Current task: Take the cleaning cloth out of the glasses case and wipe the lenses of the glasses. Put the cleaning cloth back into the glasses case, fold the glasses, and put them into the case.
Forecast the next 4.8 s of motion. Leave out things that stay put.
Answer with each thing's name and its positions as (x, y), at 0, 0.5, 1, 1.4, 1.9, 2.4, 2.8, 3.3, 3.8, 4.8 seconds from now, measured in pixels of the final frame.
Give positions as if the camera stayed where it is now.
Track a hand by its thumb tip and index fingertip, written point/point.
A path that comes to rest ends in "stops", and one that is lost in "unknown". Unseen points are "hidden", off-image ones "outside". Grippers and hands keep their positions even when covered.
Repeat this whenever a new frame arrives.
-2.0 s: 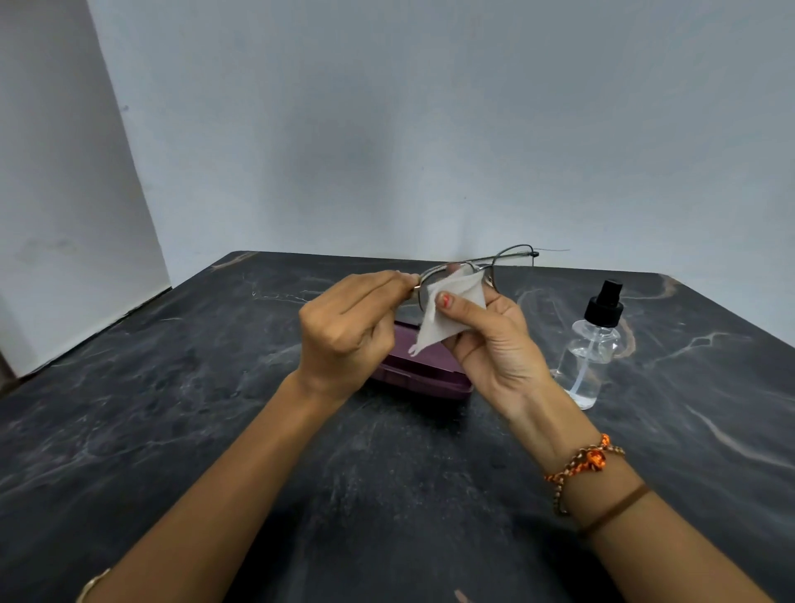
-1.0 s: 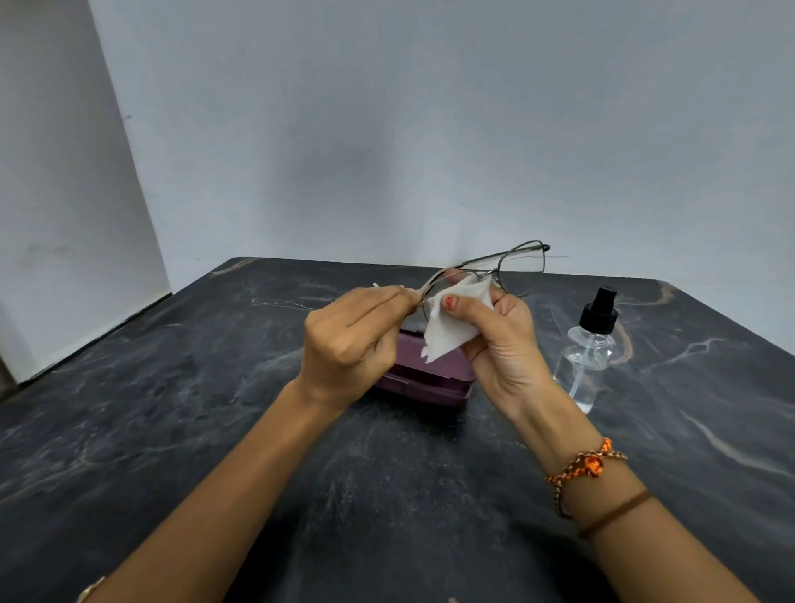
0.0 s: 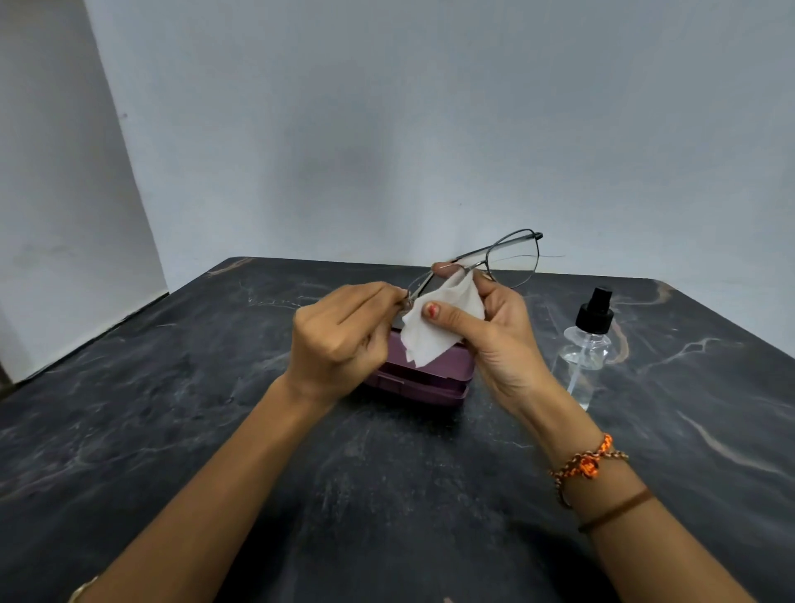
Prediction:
metal-framed glasses: (478, 265) (455, 255) (427, 244) (425, 266) (429, 274) (426, 282) (432, 286) (447, 303) (439, 295) (401, 321)
white cleaning cloth: (440, 320) (455, 309) (466, 327) (487, 362) (500, 415) (489, 408) stops
left hand: (381, 293)/(391, 294) (386, 287)/(384, 286) (364, 279)/(367, 281) (349, 278)/(356, 276) (345, 274)/(356, 272) (343, 272)/(353, 269) (349, 272)/(354, 264) (367, 284)/(369, 267) (376, 275)/(355, 244) (346, 307)/(353, 292)
right hand: (426, 312)/(430, 275) (444, 304)/(448, 273) (463, 309)/(473, 283) (491, 341)/(479, 315) (494, 377)/(468, 321) (488, 404)/(470, 319) (501, 314)/(504, 288) (511, 298)/(500, 289) (499, 302)/(499, 290) (456, 337)/(454, 333)

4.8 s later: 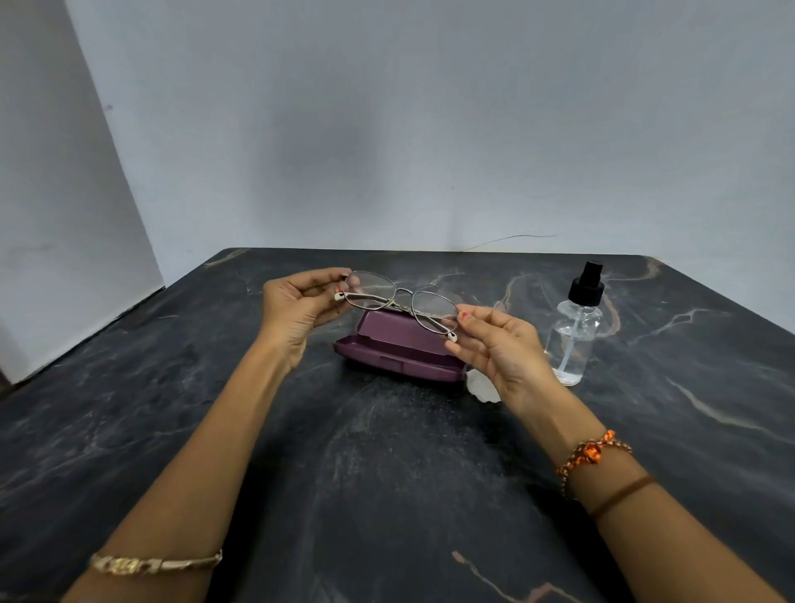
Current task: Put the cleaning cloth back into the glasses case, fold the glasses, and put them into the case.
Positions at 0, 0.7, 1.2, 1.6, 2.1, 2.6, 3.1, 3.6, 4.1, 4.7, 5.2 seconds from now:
metal-framed glasses: (400, 302) (401, 345) (403, 350) (403, 354) (397, 354) (398, 357) (400, 352) (400, 352) (400, 352) (402, 349) (408, 317)
left hand: (345, 290)/(352, 275) (336, 357)/(348, 340) (335, 365)/(349, 343) (336, 365)/(354, 334) (340, 369)/(353, 340) (346, 372)/(359, 331) (348, 364)/(364, 316) (358, 311)/(355, 293) (380, 320)/(382, 307) (363, 338)/(369, 336) (360, 293)/(368, 305)
right hand: (454, 315)/(452, 310) (457, 333)/(453, 327) (460, 338)/(457, 346) (462, 340)/(455, 346) (440, 338)/(438, 338) (444, 336)/(443, 340) (459, 327)/(451, 322) (498, 314)/(469, 289) (479, 328)/(466, 328) (461, 334)/(452, 335) (475, 300)/(465, 298)

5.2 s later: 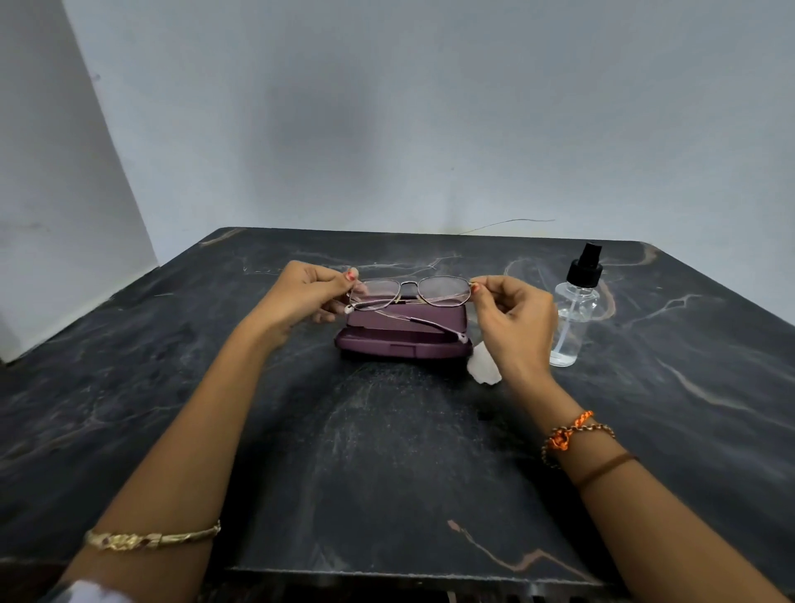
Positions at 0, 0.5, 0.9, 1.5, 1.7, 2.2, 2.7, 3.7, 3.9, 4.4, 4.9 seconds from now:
metal-framed glasses: (407, 297) (333, 360) (317, 373) (331, 378) stops
white cleaning cloth: (483, 364) (483, 364) (483, 364) (483, 364) (476, 363) (479, 345) (429, 323) (404, 317) (403, 330) (399, 342) (398, 345)
left hand: (359, 273)/(367, 285) (324, 288)/(330, 303) (335, 320)/(339, 321) (361, 284)/(360, 280) (383, 305)/(380, 301) (390, 296)/(391, 289) (423, 304)/(431, 294) (369, 289)/(366, 292) (371, 307)/(362, 306) (370, 330)/(360, 317) (369, 342)/(358, 305)
right hand: (475, 282)/(465, 279) (400, 322)/(391, 323) (385, 356)/(382, 357) (482, 305)/(479, 308) (500, 351)/(507, 348) (502, 312)/(498, 313) (452, 290)/(449, 292) (449, 315)/(462, 307) (445, 326)/(459, 318) (445, 345)/(449, 328) (446, 342)/(434, 334)

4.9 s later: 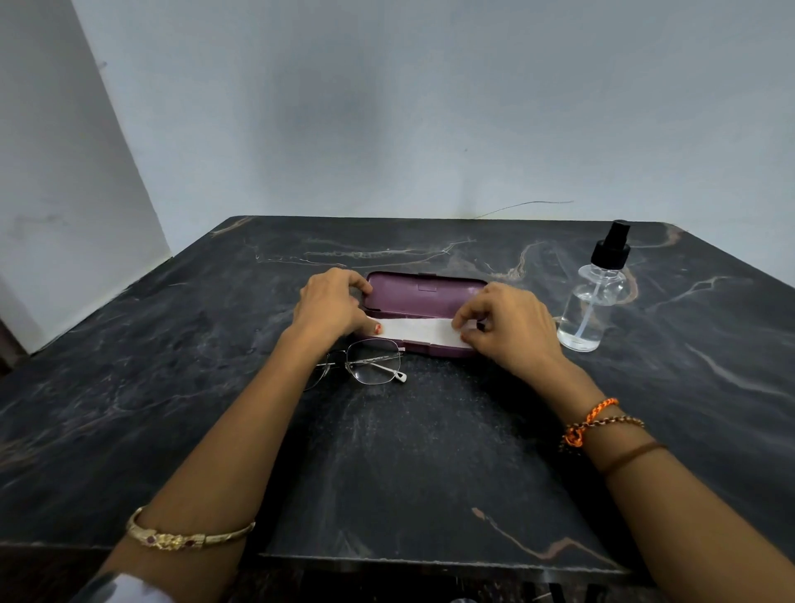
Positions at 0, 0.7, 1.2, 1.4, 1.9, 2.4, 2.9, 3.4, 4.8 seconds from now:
metal-framed glasses: (356, 363) (356, 363) (356, 363) (356, 363) (328, 369) (333, 365) (390, 299) (429, 296) (420, 323)
white cleaning cloth: (419, 331) (413, 329) (396, 327) stops
left hand: (384, 328)/(372, 292) (383, 325)/(359, 275) (373, 297)/(349, 276) (362, 296)/(335, 306) (281, 375)/(296, 354) (274, 375)/(306, 350) (339, 295)/(341, 271) (380, 289)/(372, 280) (387, 341)/(395, 286)
right hand: (463, 327)/(451, 320) (443, 310)/(467, 326) (449, 298)/(449, 301) (443, 315)/(432, 306) (409, 357)/(405, 349) (409, 353)/(412, 349) (457, 289)/(450, 298) (495, 289)/(483, 303) (490, 310)/(482, 322)

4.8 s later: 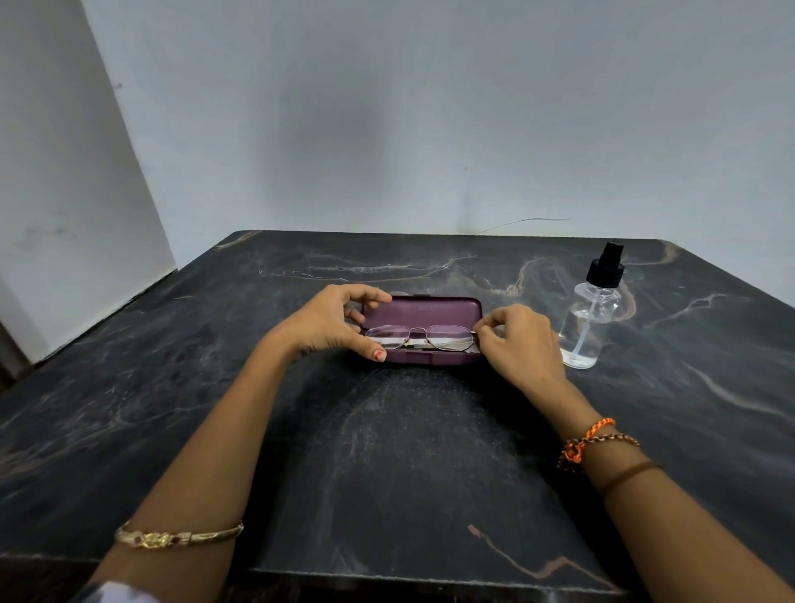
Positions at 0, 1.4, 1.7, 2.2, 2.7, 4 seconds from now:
left hand: (386, 356)/(395, 301) (390, 357)/(394, 292) (393, 350)/(392, 316) (413, 363)/(423, 307) (411, 351)/(417, 300) (414, 339)/(416, 296)
right hand: (489, 326)/(481, 338) (484, 319)/(480, 307) (427, 354)/(429, 314) (426, 363)/(419, 309) (426, 349)/(419, 299) (415, 358)/(418, 299)

